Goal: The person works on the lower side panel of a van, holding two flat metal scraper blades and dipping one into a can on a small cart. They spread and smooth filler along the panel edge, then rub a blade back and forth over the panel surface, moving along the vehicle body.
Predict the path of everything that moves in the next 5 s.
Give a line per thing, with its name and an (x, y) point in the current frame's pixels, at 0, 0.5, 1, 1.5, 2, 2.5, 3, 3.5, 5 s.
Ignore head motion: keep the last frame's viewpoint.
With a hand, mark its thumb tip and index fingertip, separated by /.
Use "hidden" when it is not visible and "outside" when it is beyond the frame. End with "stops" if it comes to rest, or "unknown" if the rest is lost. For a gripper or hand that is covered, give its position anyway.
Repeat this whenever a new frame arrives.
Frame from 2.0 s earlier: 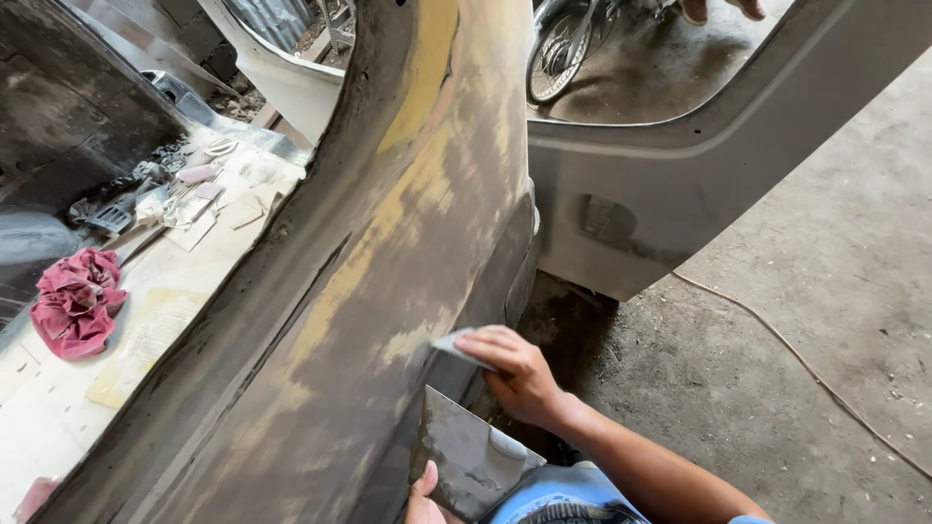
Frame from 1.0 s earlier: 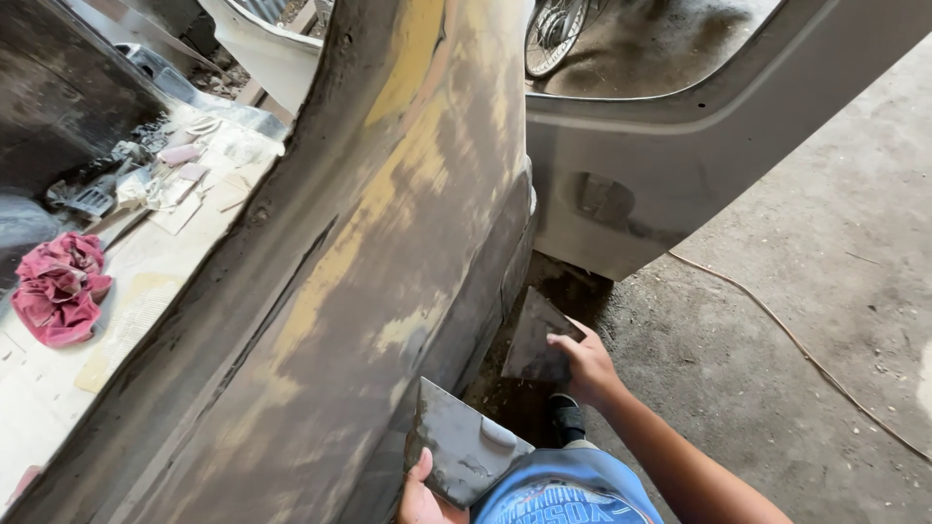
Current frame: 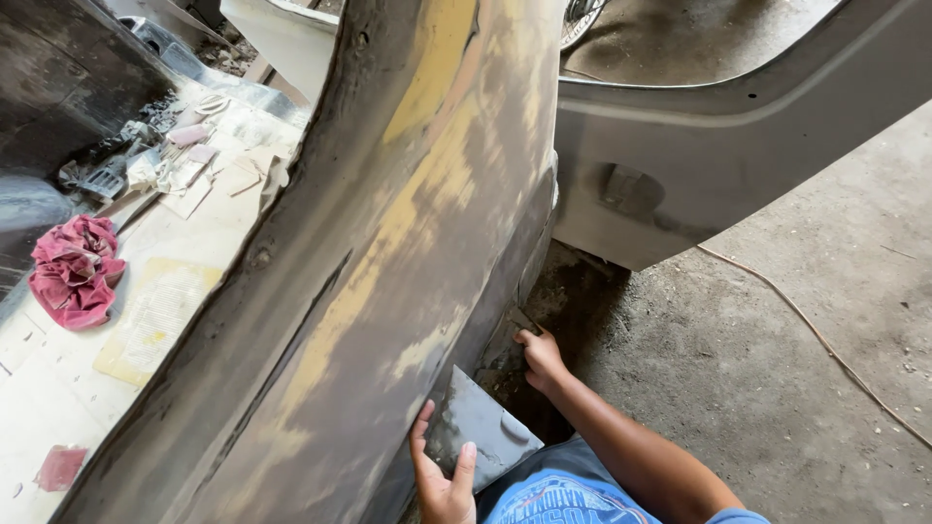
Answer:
flat metal scraper blade: (478, 431) (480, 424) (470, 442) (461, 451) (458, 454) (458, 445) (464, 437) (466, 436) (446, 449)
flat metal scraper blade: (507, 332) (505, 329) (487, 334) (501, 340) (518, 340) (503, 340) (503, 340) (501, 340) (490, 325)
left hand: (471, 445)/(431, 404) (476, 446)/(434, 408) (465, 463)/(424, 431) (454, 476)/(409, 443) (452, 481)/(407, 447) (452, 469)/(407, 438) (454, 461)/(412, 429) (459, 461)/(416, 429) (439, 474)/(393, 441)
right hand: (516, 333)/(515, 324) (509, 331)/(506, 325) (493, 333)/(487, 312) (517, 336)/(515, 325) (530, 338)/(527, 328) (512, 343)/(512, 330) (514, 344)/(515, 331) (507, 343)/(505, 333) (497, 327)/(494, 315)

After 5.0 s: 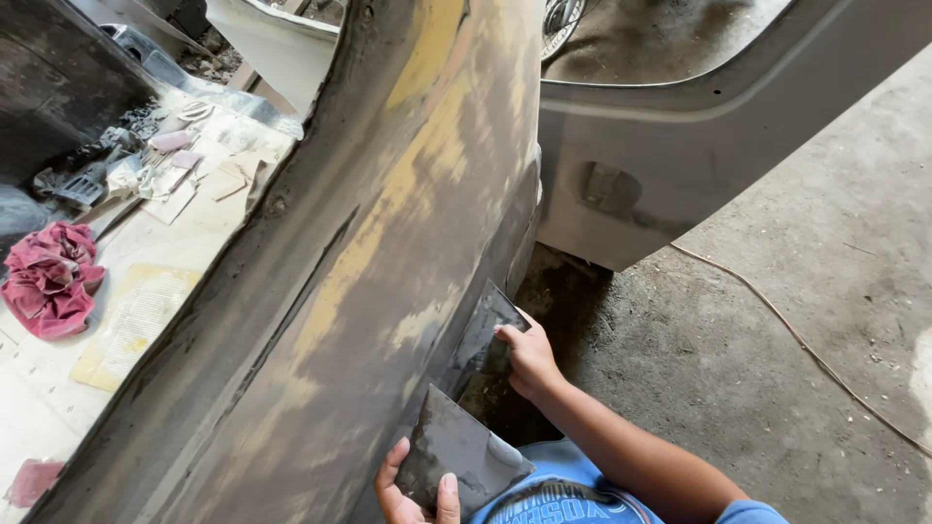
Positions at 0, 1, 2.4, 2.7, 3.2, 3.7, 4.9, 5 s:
flat metal scraper blade: (454, 450) (456, 454) (452, 467) (441, 479) (440, 475) (443, 470) (482, 430) (496, 423)
flat metal scraper blade: (491, 327) (499, 336) (515, 330) (500, 357) (484, 358) (476, 366) (536, 416) (539, 411)
left hand: (449, 474)/(401, 444) (449, 478)/(403, 448) (443, 494)/(397, 463) (435, 505)/(387, 477) (430, 501)/(388, 476) (435, 501)/(392, 476) (489, 465)/(456, 461) (502, 462)/(477, 458)
right hand: (498, 328)/(493, 318) (509, 335)/(504, 317) (526, 326)/(519, 304) (514, 355)/(512, 340) (497, 353)/(502, 341) (482, 367)/(475, 351) (551, 407)/(531, 381) (549, 405)/(530, 380)

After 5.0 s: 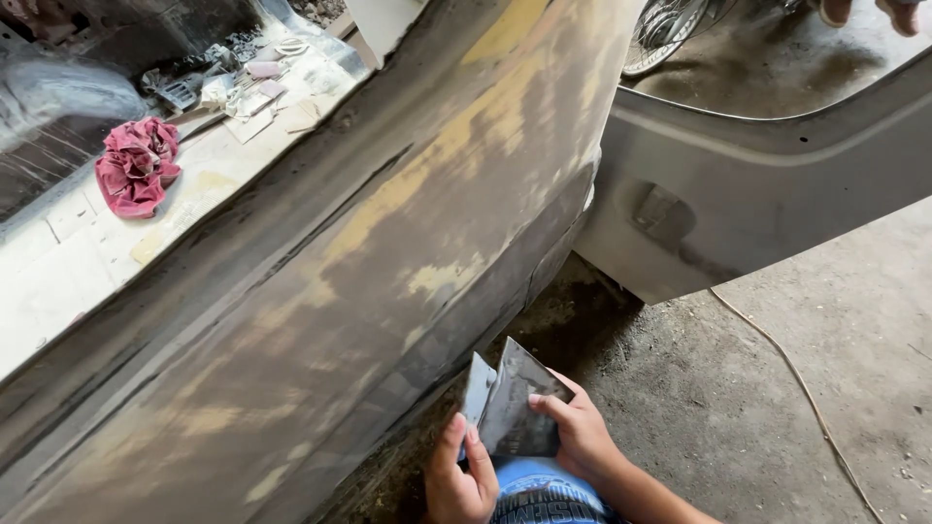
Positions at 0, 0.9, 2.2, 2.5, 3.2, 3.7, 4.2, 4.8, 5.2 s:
flat metal scraper blade: (476, 396) (461, 418) (413, 403) (418, 406) (413, 403) (400, 421) (390, 411) (397, 400) (409, 407)
flat metal scraper blade: (521, 402) (561, 349) (482, 367) (479, 368) (465, 360) (451, 348) (495, 357) (479, 349) (469, 329)
left hand: (471, 433)/(449, 420) (443, 461)/(456, 439) (390, 439)/(407, 420) (391, 442)/(408, 422) (387, 436)/(402, 418) (372, 457)/(381, 438) (354, 447)/(370, 435) (368, 435)/(382, 415) (378, 438)/(393, 423)
right hand: (532, 400)/(522, 371) (577, 349)/(566, 321) (488, 372)/(488, 366) (484, 370)/(485, 364) (464, 363)/(465, 348) (454, 350)/(460, 327) (504, 355)/(505, 340) (486, 349)/(484, 340) (472, 332)/(470, 318)

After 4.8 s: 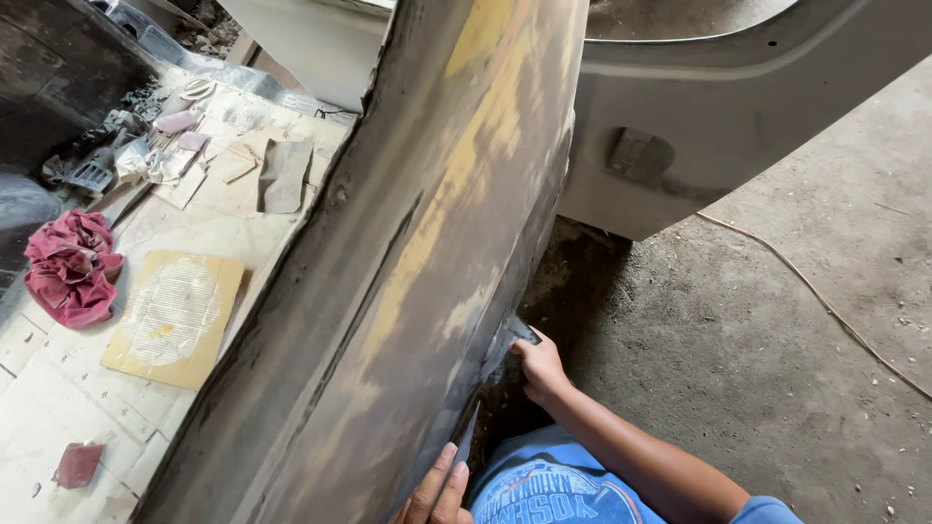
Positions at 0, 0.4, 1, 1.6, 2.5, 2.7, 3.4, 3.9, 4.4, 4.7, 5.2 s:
flat metal scraper blade: (465, 440) (473, 438) (464, 466) (528, 436) (546, 399) (547, 400) (553, 391) (549, 374) (522, 371) (517, 370) (508, 363)
flat metal scraper blade: (505, 346) (502, 335) (554, 358) (583, 321) (554, 342) (558, 340) (559, 284) (550, 269) (500, 323) (478, 314) (475, 301)
left hand: (449, 488)/(457, 462) (454, 483)/(464, 461) (453, 492)/(449, 477) (520, 452)/(473, 452) (540, 413)/(505, 419) (541, 412)/(506, 421) (551, 409)/(527, 424) (545, 391)/(527, 389) (527, 382)/(492, 394) (522, 379)/(491, 386) (511, 373)/(480, 379)
right hand: (512, 343)/(507, 335) (507, 337)/(499, 323) (572, 364)/(560, 324) (604, 313)/(572, 281) (580, 343)/(543, 351) (581, 335)/(548, 343) (572, 277)/(544, 260) (566, 273)/(541, 258) (514, 327)/(492, 338) (486, 324)/(461, 332) (466, 316)/(452, 318)

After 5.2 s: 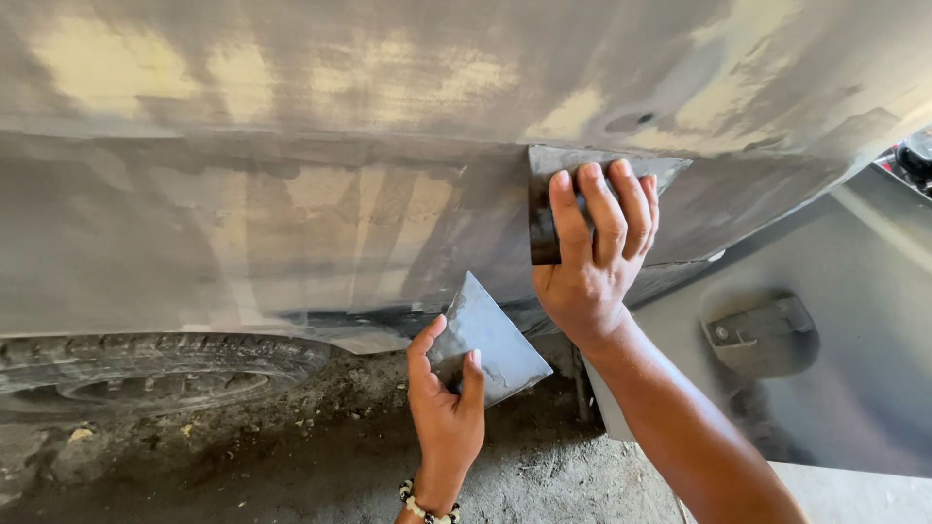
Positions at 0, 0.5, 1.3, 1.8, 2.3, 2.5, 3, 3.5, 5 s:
flat metal scraper blade: (485, 344) (485, 347) (433, 386) (435, 391) (463, 390) (469, 385) (458, 383) (449, 384) (420, 367)
flat metal scraper blade: (594, 196) (572, 231) (493, 299) (474, 321) (615, 253) (607, 225) (555, 276) (513, 303) (506, 279)
left hand: (474, 355)/(442, 321) (474, 358)/(446, 325) (422, 401)/(394, 369) (426, 402)/(398, 370) (450, 403)/(418, 369) (457, 397)/(426, 362) (447, 397)/(417, 364) (439, 396)/(409, 363) (413, 382)/(384, 352)
right hand: (555, 210)/(558, 175) (542, 244)/(537, 214) (476, 321)/(467, 291) (466, 344)/(460, 314) (590, 267)/(585, 241) (581, 241)/(573, 208) (536, 301)/(526, 261) (501, 317)/(488, 292) (495, 309)/(479, 265)

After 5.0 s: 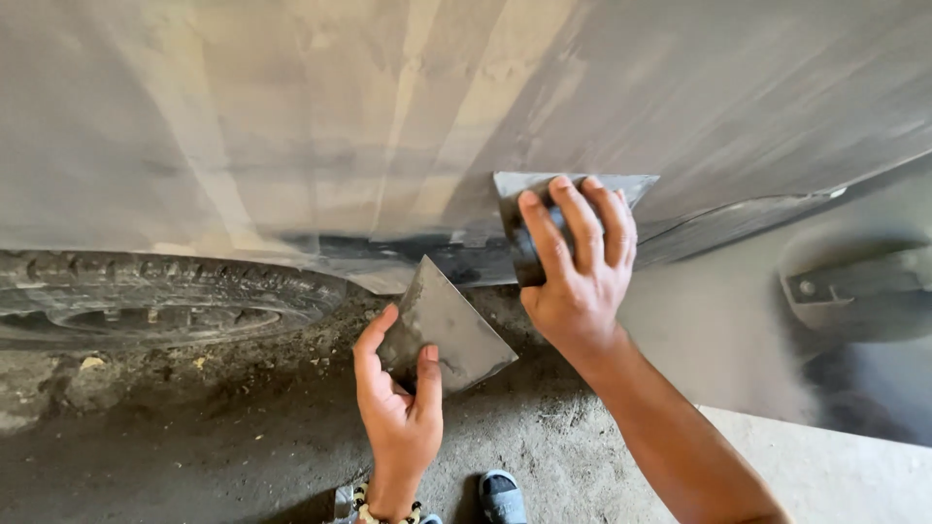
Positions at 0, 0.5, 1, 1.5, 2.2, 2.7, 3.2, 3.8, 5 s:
flat metal scraper blade: (440, 332) (439, 337) (464, 337) (442, 348) (420, 345) (392, 349) (391, 347) (398, 358) outside
flat metal scraper blade: (566, 220) (541, 251) (677, 161) (537, 261) (586, 108) (547, 162) (451, 269) (603, 129) (609, 379)
left hand: (431, 351)/(394, 311) (426, 357)/(388, 315) (448, 356)/(411, 312) (428, 363)/(390, 322) (406, 364)/(359, 316) (378, 367)/(334, 326) (378, 369)/(337, 326) (381, 379)/(336, 334) outside
right hand: (545, 261)/(530, 197) (545, 297)/(521, 238) (659, 209)/(649, 132) (523, 285)/(511, 244) (566, 164)/(537, 74) (523, 219)/(494, 130) (434, 302)/(427, 253) (593, 193)/(565, 91) (662, 404)/(621, 318)

